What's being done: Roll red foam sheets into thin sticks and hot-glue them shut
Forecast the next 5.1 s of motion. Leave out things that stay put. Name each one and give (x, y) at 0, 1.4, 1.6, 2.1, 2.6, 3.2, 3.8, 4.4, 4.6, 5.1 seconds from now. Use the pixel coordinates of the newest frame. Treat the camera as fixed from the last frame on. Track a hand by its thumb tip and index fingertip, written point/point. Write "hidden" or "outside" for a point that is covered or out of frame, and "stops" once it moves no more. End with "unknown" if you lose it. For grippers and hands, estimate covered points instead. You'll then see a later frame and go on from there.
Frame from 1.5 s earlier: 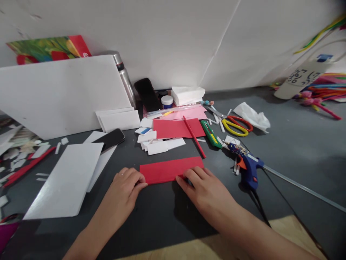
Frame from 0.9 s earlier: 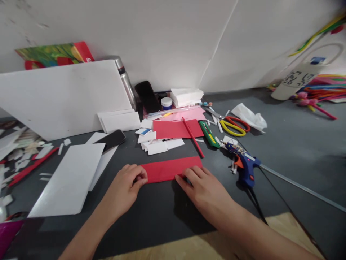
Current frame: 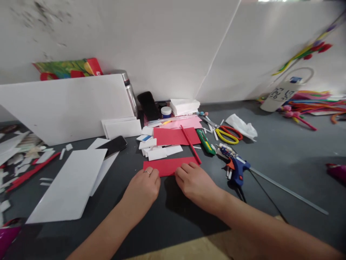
left hand: (151, 180)/(155, 185) (155, 175)/(159, 183) (155, 175)/(159, 182) (149, 177)/(167, 178) (155, 185)/(165, 177) (163, 194)/(172, 177) (166, 190)/(178, 175) (166, 188)/(181, 174) (166, 188)/(183, 175) (166, 188)/(179, 178)
right hand: (178, 182)/(180, 183) (184, 175)/(179, 179) (182, 172)/(179, 177) (181, 171)/(181, 175) (184, 171)/(183, 175) (184, 170)/(183, 174) (187, 172)/(187, 175) (188, 173)/(191, 176) (187, 173)/(191, 175) (194, 189)/(185, 175)

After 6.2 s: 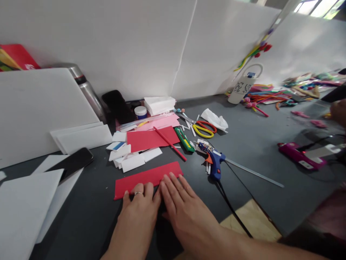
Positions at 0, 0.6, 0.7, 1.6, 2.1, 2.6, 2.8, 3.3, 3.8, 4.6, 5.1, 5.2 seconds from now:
left hand: (148, 200)/(158, 187) (140, 202)/(150, 189) (128, 201)/(140, 193) (119, 192)/(121, 201) (118, 195)/(119, 205) (118, 193)/(118, 202) (119, 193)/(117, 199) (116, 207)/(130, 202) (117, 204)/(128, 200) (119, 200)/(126, 200) (118, 197)/(127, 201) (117, 197)/(126, 203)
right hand: (165, 208)/(160, 185) (157, 213)/(157, 185) (156, 214)/(157, 185) (155, 215)/(156, 184) (155, 215)/(157, 185) (155, 213)/(156, 184) (155, 213)/(156, 184) (162, 200)/(158, 183) (164, 190)/(158, 187) (161, 187)/(159, 186) (164, 184)/(159, 185) (164, 184)/(159, 187)

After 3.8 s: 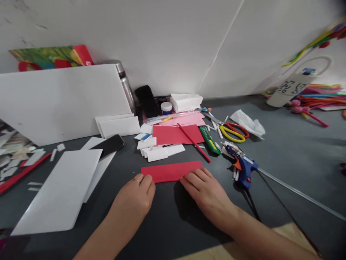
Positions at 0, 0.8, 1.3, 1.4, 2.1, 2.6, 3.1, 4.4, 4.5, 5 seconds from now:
left hand: (141, 189)/(149, 188) (144, 186)/(148, 188) (143, 183)/(150, 188) (142, 183)/(149, 190) (140, 189)/(159, 183) (148, 193)/(159, 184) (160, 193)/(175, 178) (145, 191)/(156, 187) (145, 192)/(156, 187) (146, 188)/(157, 191)
right hand: (185, 187)/(179, 182) (183, 183)/(180, 182) (185, 181)/(180, 181) (185, 181)/(180, 183) (183, 176)/(182, 180) (184, 174)/(182, 179) (187, 177)/(185, 180) (191, 187)/(186, 184) (191, 184)/(186, 182) (188, 179)/(186, 180)

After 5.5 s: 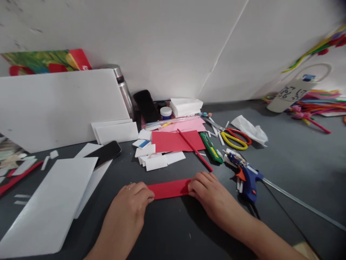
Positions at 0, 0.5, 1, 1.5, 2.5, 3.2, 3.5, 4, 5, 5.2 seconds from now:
left hand: (146, 194)/(154, 201) (146, 194)/(156, 200) (142, 196)/(163, 193) (147, 204)/(163, 191) (144, 200)/(157, 202) (149, 198)/(166, 190) (151, 199)/(167, 190) (149, 191)/(168, 191) (150, 194)/(159, 194) (151, 197)/(158, 200)
right hand: (192, 190)/(191, 195) (194, 186)/(191, 194) (192, 186)/(190, 190) (194, 187)/(190, 190) (195, 188)/(190, 191) (193, 183)/(191, 189) (193, 183)/(191, 189) (193, 183)/(190, 189) (199, 187)/(189, 189) (201, 189)/(191, 193)

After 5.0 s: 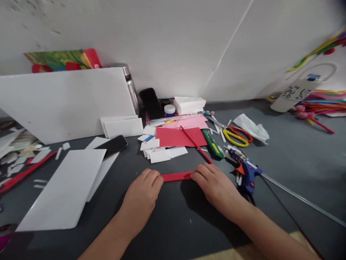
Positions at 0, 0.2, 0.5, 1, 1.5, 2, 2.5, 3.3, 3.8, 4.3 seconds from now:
red foam sheet: (176, 177) (176, 179) (175, 182) (176, 181) (176, 181) (175, 182) (174, 180) (174, 179) (173, 173) (166, 157)
left hand: (154, 183)/(162, 184) (155, 185)/(161, 190) (152, 189)/(159, 194) (148, 193)/(160, 192) (152, 182)/(159, 190) (150, 186)/(158, 191) (156, 197)/(165, 187) (159, 198)/(167, 180) (150, 174)/(159, 170) (162, 150)/(170, 144)
right hand: (200, 178)/(191, 181) (202, 180)/(193, 184) (201, 181)/(193, 186) (201, 179)/(193, 184) (194, 180)/(193, 184) (192, 179)/(194, 183) (194, 177)/(192, 182) (202, 188)/(189, 177) (203, 180)/(193, 179) (179, 180)/(175, 183)

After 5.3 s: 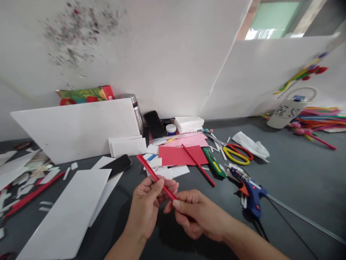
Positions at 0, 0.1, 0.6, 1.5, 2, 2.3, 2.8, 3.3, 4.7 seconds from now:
red foam sheet: (163, 186) (163, 185) (163, 186) (161, 186) (162, 186) (163, 186) (147, 177) (129, 179) (161, 190)
left hand: (164, 179)/(164, 180) (165, 179)/(165, 180) (164, 180)/(165, 180) (163, 181)/(164, 176) (166, 181)/(164, 179) (167, 182)/(165, 181) (147, 172)/(143, 170) (126, 173)/(124, 166) (150, 170)/(155, 178)
right hand: (172, 200)/(170, 215) (172, 200)/(174, 214) (172, 203)/(174, 216) (174, 200)/(174, 218) (172, 202)/(177, 214) (171, 206)/(174, 207) (195, 182)/(188, 185) outside (168, 197)/(159, 202)

